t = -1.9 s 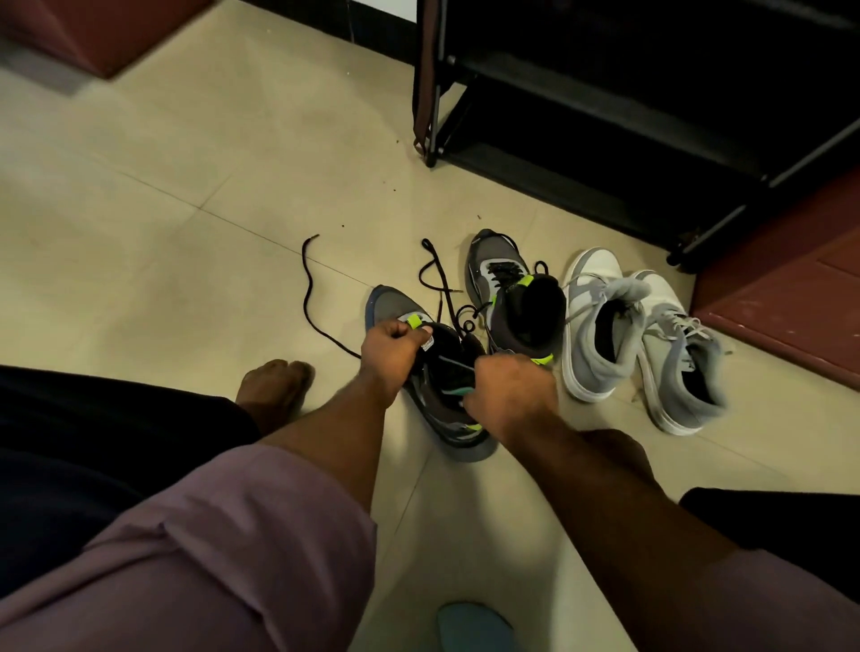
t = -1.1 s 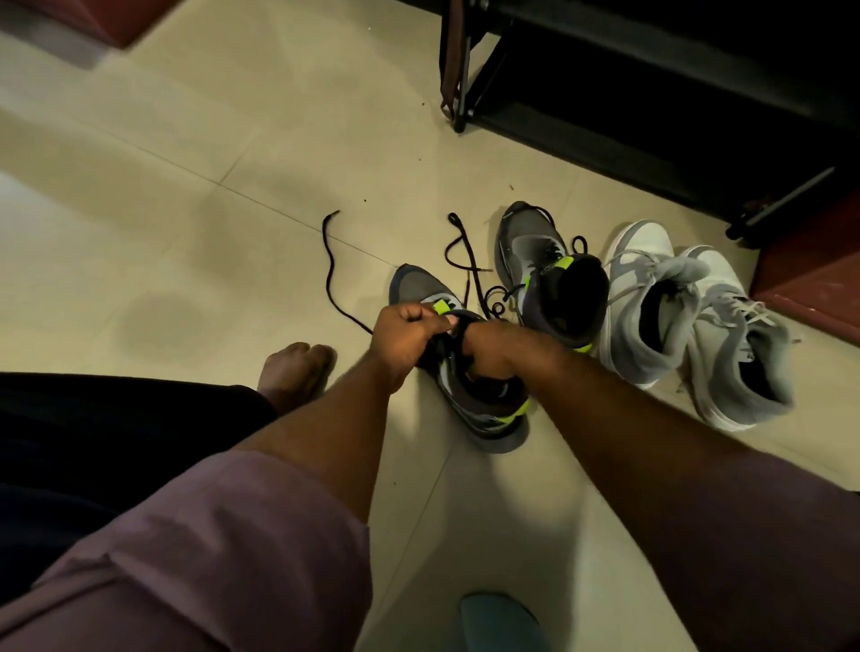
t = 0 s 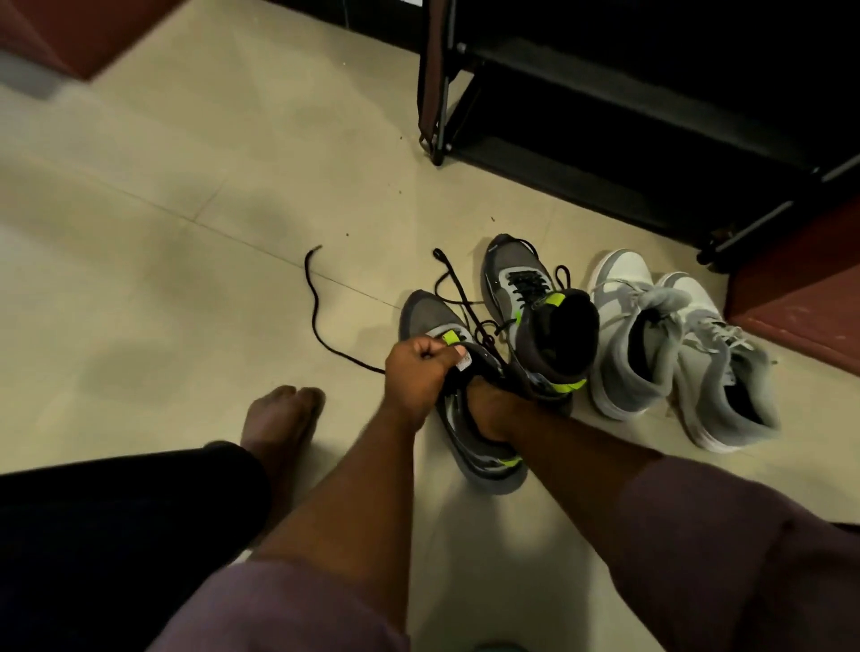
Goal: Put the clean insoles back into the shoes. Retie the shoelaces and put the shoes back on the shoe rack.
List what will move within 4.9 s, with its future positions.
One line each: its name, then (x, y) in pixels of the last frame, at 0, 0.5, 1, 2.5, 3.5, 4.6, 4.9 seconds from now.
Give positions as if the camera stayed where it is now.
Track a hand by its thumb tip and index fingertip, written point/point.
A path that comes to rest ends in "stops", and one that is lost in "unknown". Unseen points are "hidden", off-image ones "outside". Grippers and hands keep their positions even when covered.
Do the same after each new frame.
gray and black high-top sneaker with neon green accents: (461, 393) (452, 384) (493, 380) (435, 302) stops
white and gray sneaker: (718, 364) (718, 364) (718, 364) (725, 363) (665, 486) stops
left hand: (461, 351)/(455, 361) (451, 348)/(442, 359) (461, 277)/(453, 283) (553, 354)/(548, 348) (640, 506)/(643, 488) (624, 421)/(640, 436) (588, 433)/(561, 409)

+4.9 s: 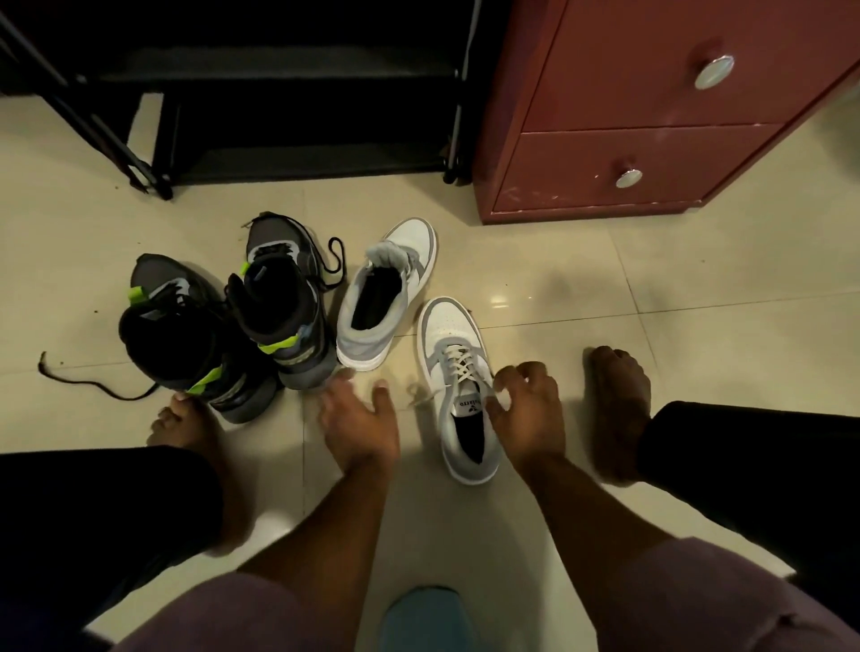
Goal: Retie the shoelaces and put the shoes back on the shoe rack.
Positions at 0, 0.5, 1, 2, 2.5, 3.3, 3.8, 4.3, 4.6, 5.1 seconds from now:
white and gray sneaker: (460, 390) (459, 389) (460, 388) (453, 382) (445, 383) (444, 380) (449, 379) (450, 379) (454, 386) (452, 389)
left hand: (376, 381)/(347, 374) (462, 404)/(455, 359) (453, 368)/(447, 359) (454, 394)/(429, 356) (415, 375)/(411, 379) (433, 367)/(438, 362) (432, 364)/(436, 367) (417, 353)/(417, 349) (443, 320)/(450, 323) (458, 323)/(465, 319)
right hand: (493, 395)/(495, 377) (473, 398)/(463, 386) (470, 409)/(478, 369) (467, 392)/(462, 361) (463, 374)/(457, 367) (471, 389)/(457, 375) (476, 359)/(477, 388) (497, 350)/(484, 351) (467, 313)/(467, 322) (460, 312)/(467, 304)

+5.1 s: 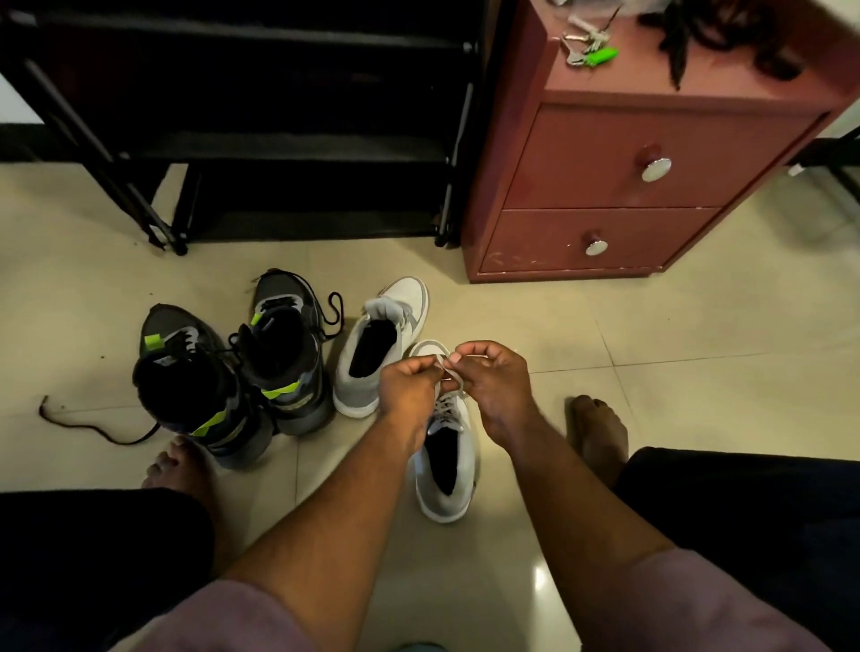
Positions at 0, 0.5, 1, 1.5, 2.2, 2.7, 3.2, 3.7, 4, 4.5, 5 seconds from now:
left hand: (448, 371)/(454, 367) (447, 339)/(452, 340) (436, 320)/(437, 323) (444, 338)/(448, 329) (445, 343)/(438, 322) (449, 360)/(445, 327) (462, 375)/(464, 381) (367, 431)/(356, 408) (430, 427)/(430, 414) (411, 416)/(406, 417) (420, 390)/(432, 389)
right hand: (450, 362)/(455, 354) (445, 374)/(446, 326) (456, 347)/(456, 324) (464, 338)/(462, 321) (462, 331)/(462, 318) (462, 347)/(476, 332) (458, 366)/(459, 369) (518, 411)/(517, 390) (468, 419)/(455, 402) (484, 410)/(476, 411) (446, 395)/(437, 378)

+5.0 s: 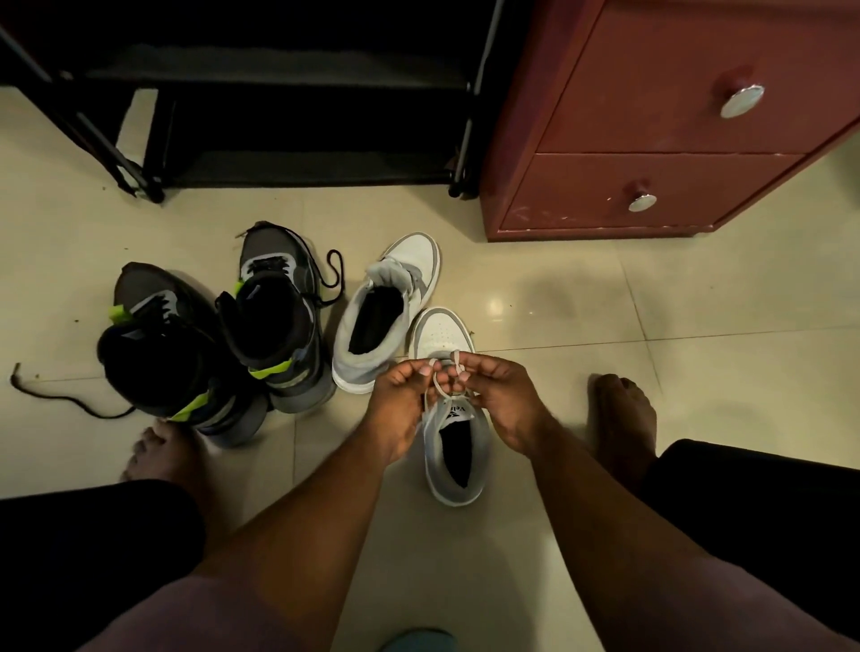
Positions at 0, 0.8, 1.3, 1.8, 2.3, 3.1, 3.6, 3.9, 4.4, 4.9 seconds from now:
white and gray sneaker: (451, 406) (452, 407) (451, 406) (448, 404) (447, 404) (446, 404) (447, 403) (450, 402) (459, 391) (467, 309)
left hand: (429, 370)/(444, 370) (446, 389)/(448, 377) (454, 365)/(455, 380) (435, 344)/(432, 353) (454, 389)/(456, 398) (429, 401)/(409, 375) (433, 432)/(429, 392) (440, 420)/(449, 383) (444, 411)/(455, 375) (468, 296)/(470, 298)
right hand: (460, 380)/(450, 361) (463, 387)/(464, 376) (467, 381)/(474, 376) (470, 388)/(462, 386) (464, 387)/(475, 375) (472, 416)/(485, 389) (467, 421)/(466, 424) (464, 429)/(462, 415) (481, 381)/(474, 382) (487, 294)/(478, 298)

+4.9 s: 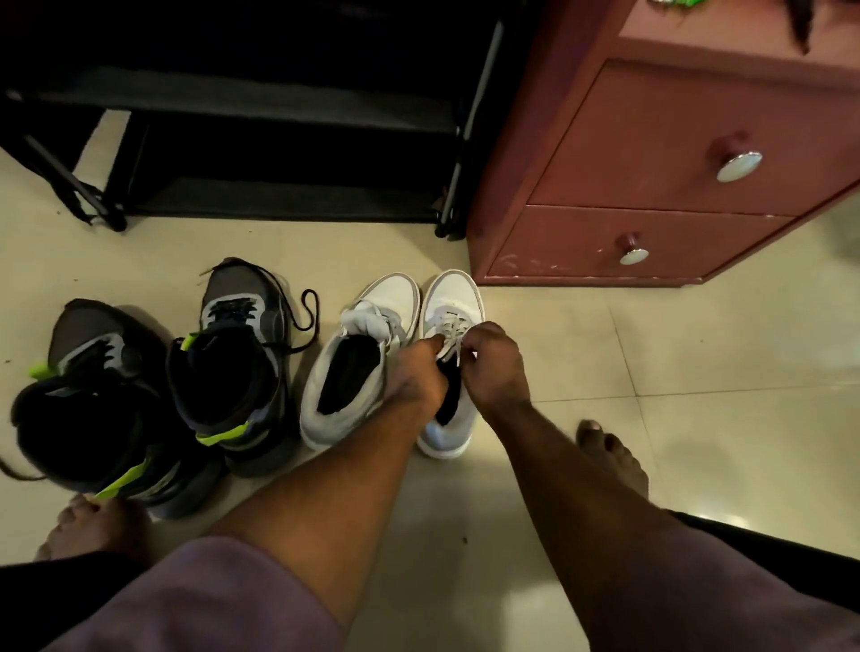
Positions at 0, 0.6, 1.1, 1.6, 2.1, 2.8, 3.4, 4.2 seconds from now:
white and gray sneaker: (450, 363) (457, 356) (451, 385) stops
white and gray sneaker: (357, 363) (360, 354) (377, 512) (381, 502) (377, 506) (376, 502) (383, 506) (390, 503)
left hand: (451, 351)/(453, 352) (360, 414)/(356, 396) (356, 561)/(365, 561) (343, 513)/(344, 516) (330, 518)/(324, 527) (366, 529)/(358, 513) (389, 541)/(361, 455) (393, 485)/(389, 457)
right hand: (472, 352)/(462, 355) (467, 368)/(457, 364) (411, 531)/(406, 528) (422, 497)/(424, 495) (443, 484)/(444, 471) (396, 532)/(392, 480) (401, 516)/(391, 493) (446, 528)/(451, 485)

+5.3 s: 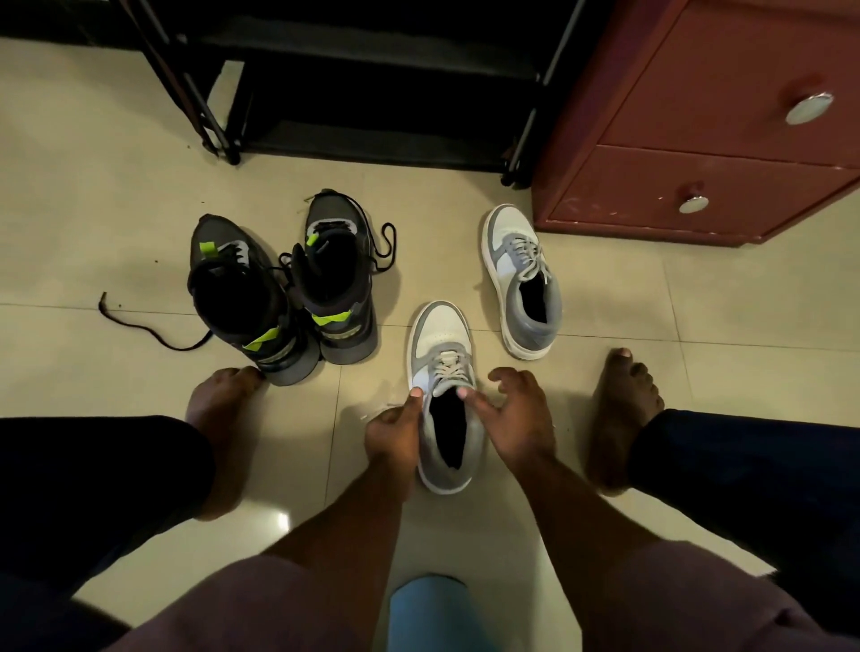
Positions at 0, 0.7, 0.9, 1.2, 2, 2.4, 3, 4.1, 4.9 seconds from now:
white and gray sneaker: (445, 397) (446, 395) (447, 396) (450, 406) (456, 413) (451, 410) (450, 406) (452, 407) hidden
left hand: (419, 391)/(428, 411) (413, 388)/(417, 390) (411, 374)/(414, 377) (454, 342)/(465, 348) (461, 280)/(436, 256) (456, 294)/(433, 254) (426, 347)/(442, 331) (460, 346)/(460, 350) unknown
right hand: (466, 387)/(490, 381) (502, 385)/(500, 377) (501, 373)/(515, 364) (479, 330)/(457, 314) (491, 288)/(461, 267) (467, 299)/(449, 275) (470, 353)/(468, 361) (498, 336)/(500, 338) unknown

